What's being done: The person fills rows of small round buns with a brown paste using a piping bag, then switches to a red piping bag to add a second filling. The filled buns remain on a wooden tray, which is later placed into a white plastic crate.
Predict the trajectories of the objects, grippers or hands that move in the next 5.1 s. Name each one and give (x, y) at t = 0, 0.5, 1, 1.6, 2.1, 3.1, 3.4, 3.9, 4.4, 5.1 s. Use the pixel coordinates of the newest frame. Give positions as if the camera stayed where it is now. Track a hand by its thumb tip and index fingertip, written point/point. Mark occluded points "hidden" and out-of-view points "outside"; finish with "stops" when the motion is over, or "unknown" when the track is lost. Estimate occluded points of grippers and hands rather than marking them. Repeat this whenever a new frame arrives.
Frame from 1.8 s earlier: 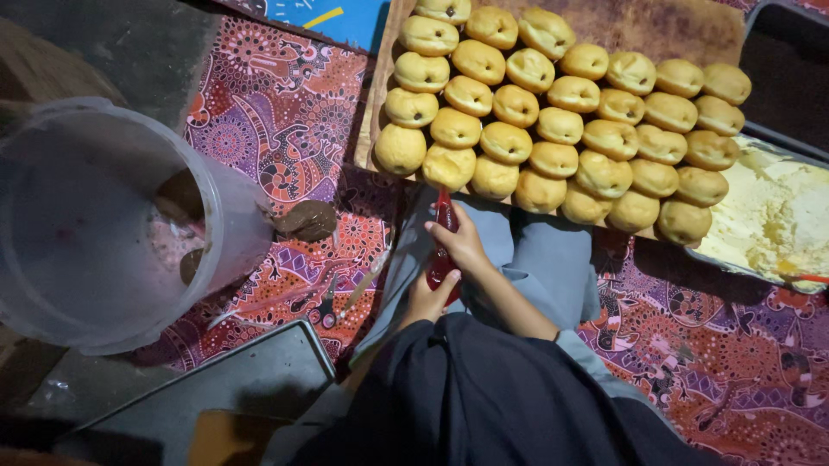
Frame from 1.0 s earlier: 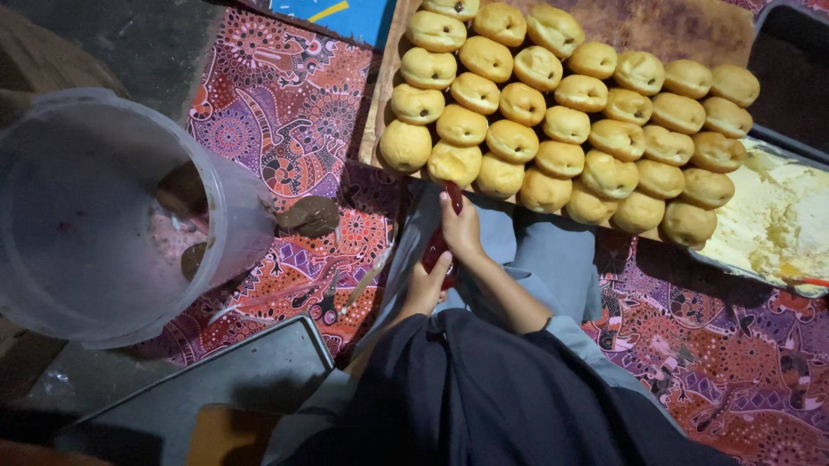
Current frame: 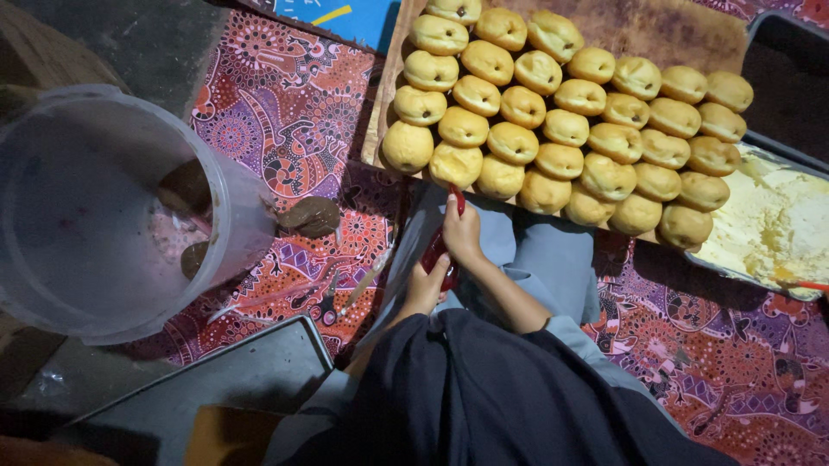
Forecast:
red piping bag: (444, 241) (445, 242) (462, 242) (483, 216) (489, 200) (493, 200) (494, 199) (502, 200) (510, 173) (508, 170)
left hand: (445, 256)/(445, 262) (446, 256)/(444, 258) (460, 275)/(449, 262) (490, 260)/(477, 242) (490, 235)/(489, 227) (491, 228)/(490, 231) (493, 226)/(493, 225) (503, 230)/(506, 225) (514, 205)/(512, 197) (510, 202)/(507, 196)
right hand: (452, 196)/(446, 215) (453, 197)/(448, 218) (453, 223)/(458, 223) (470, 191)/(476, 173) (476, 167)/(485, 154) (478, 162)/(490, 156) (483, 163)/(492, 158) (489, 161)/(504, 153) (498, 125)/(512, 122) (491, 122)/(498, 136)

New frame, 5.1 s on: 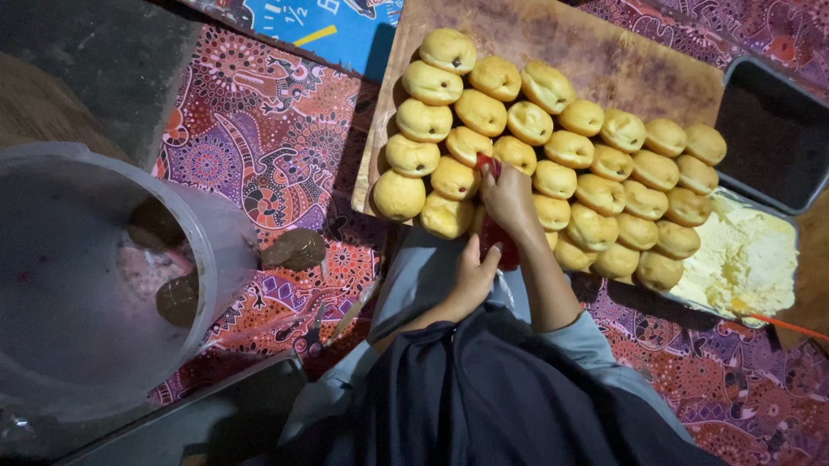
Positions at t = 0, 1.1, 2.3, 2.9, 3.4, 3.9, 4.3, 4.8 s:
red piping bag: (499, 214) (518, 196) (513, 184) (527, 180) (529, 168) (540, 163) (540, 163) (528, 153)
left hand: (499, 246)/(496, 238) (518, 225)/(513, 219) (514, 206)/(509, 200) (526, 211)/(526, 202) (514, 207)/(517, 185) (536, 215)/(539, 190) (546, 221)/(535, 186) (535, 209)/(525, 177)
right hand: (485, 165)/(490, 177) (507, 136)/(508, 145) (504, 126)/(504, 146) (514, 129)/(512, 129) (504, 149)/(516, 134) (529, 142)/(530, 130) (520, 118)/(522, 99) (510, 114)/(511, 106)

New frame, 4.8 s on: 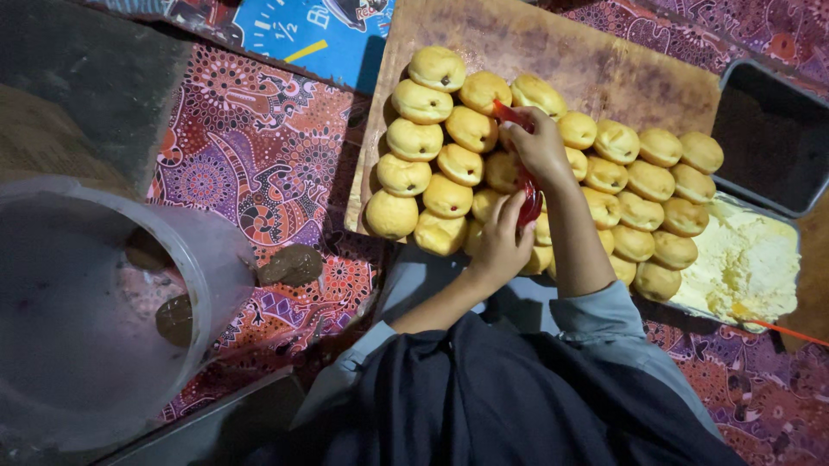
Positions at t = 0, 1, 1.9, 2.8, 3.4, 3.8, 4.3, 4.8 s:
red piping bag: (525, 166) (521, 166) (566, 237) (512, 326) (497, 311) (500, 311) (522, 314) (540, 291)
left hand: (532, 223)/(522, 191) (521, 217)/(514, 188) (545, 282)/(532, 255) (462, 303)/(485, 308) (466, 284)/(485, 283) (457, 264)/(483, 267) stops
right hand: (506, 125)/(508, 117) (501, 120)/(508, 114) (577, 199)/(560, 195) (518, 302)/(514, 293) (512, 278)/(510, 275) (513, 285)/(512, 279) (528, 291)/(521, 290) (545, 262)/(542, 263)

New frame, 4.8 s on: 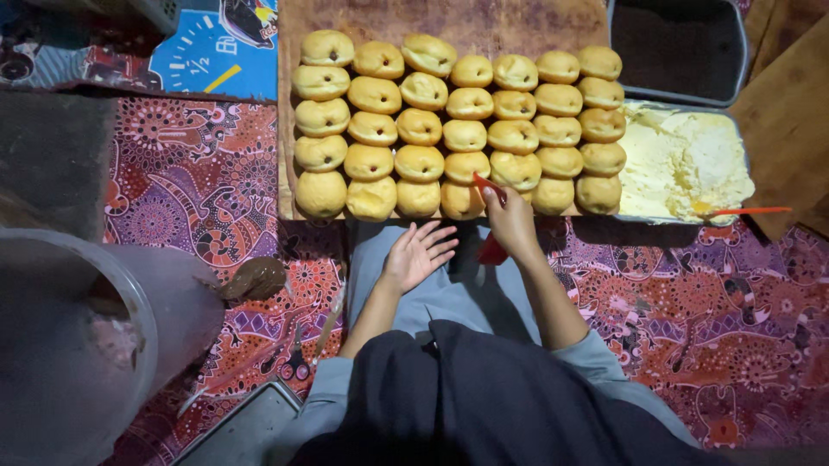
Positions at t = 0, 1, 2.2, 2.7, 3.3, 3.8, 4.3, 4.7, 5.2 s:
red piping bag: (495, 220) (493, 212) (491, 182) (493, 186) (508, 209) (512, 221) (509, 220) (514, 199) (514, 161)
left hand: (412, 223)/(439, 222) (415, 223)/(442, 221) (416, 222)/(443, 221) (415, 221)/(441, 220) (454, 234)/(461, 216) (518, 266)/(507, 268) (508, 267)/(507, 266) (515, 266)/(506, 256) (501, 239)/(495, 218)
right hand: (488, 189)/(490, 194) (486, 186)/(490, 187) (480, 142)/(482, 153) (487, 149)/(492, 164) (510, 170)/(504, 188) (498, 235)/(500, 199) (483, 233)/(499, 198) (493, 186)/(500, 166) (487, 132)/(498, 120)

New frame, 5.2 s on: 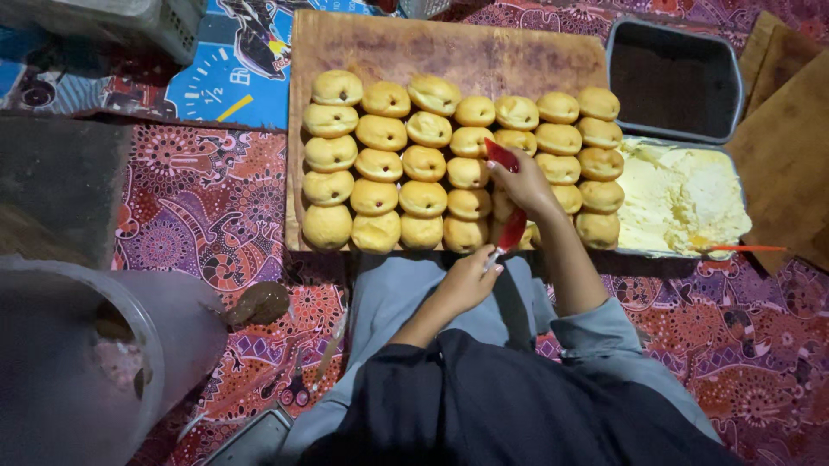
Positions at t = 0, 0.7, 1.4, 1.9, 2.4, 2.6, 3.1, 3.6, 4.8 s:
red piping bag: (513, 192) (509, 184) (507, 187) (523, 172) (516, 157) (511, 157) (516, 161) (551, 195) (542, 279)
left hand: (500, 267)/(494, 247) (454, 242)/(461, 230) (443, 235)/(451, 224) (435, 234)/(444, 222) (427, 228)/(437, 217) (427, 227)/(437, 216) (431, 229)/(441, 218) (432, 235)/(443, 223) (443, 271)/(454, 261)
right hand: (487, 164)/(497, 152) (484, 157)/(499, 165) (486, 160)/(502, 171) (499, 143)/(513, 150) (487, 122)/(505, 134) (486, 122)/(504, 139) (493, 127)/(509, 146) (539, 166)/(544, 190) (544, 255)/(541, 254)

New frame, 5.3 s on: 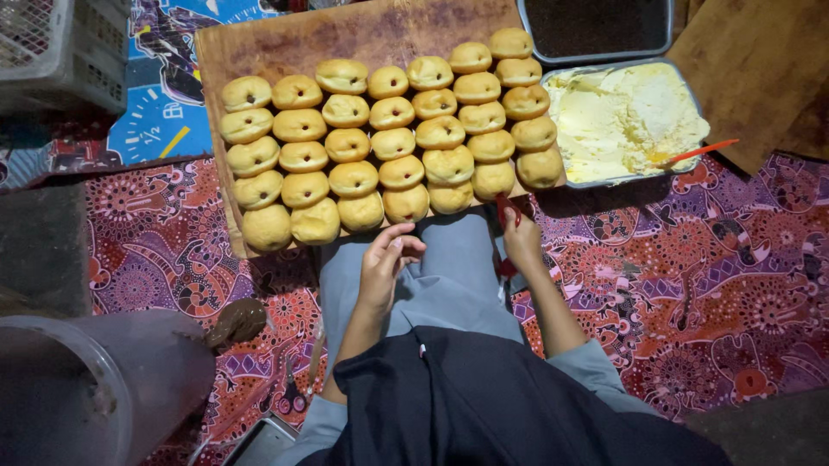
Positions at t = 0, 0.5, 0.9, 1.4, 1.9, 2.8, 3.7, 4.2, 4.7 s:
red piping bag: (509, 234) (520, 234) (535, 200) (537, 185) (520, 185) (535, 167) (523, 148) stops
left hand: (399, 240)/(412, 228) (397, 237)/(410, 226) (399, 232)/(411, 221) (404, 216)/(416, 207) (422, 204)/(433, 194) (427, 202)/(438, 192) (424, 201)/(436, 192) stops
right hand: (508, 208)/(506, 218) (518, 214)/(517, 221) (529, 175)/(529, 186) (519, 159)/(518, 170) (509, 156)/(514, 176) (522, 137)/(515, 151) (509, 139)/(521, 124) (498, 135)/(517, 134) (497, 136)/(516, 146)

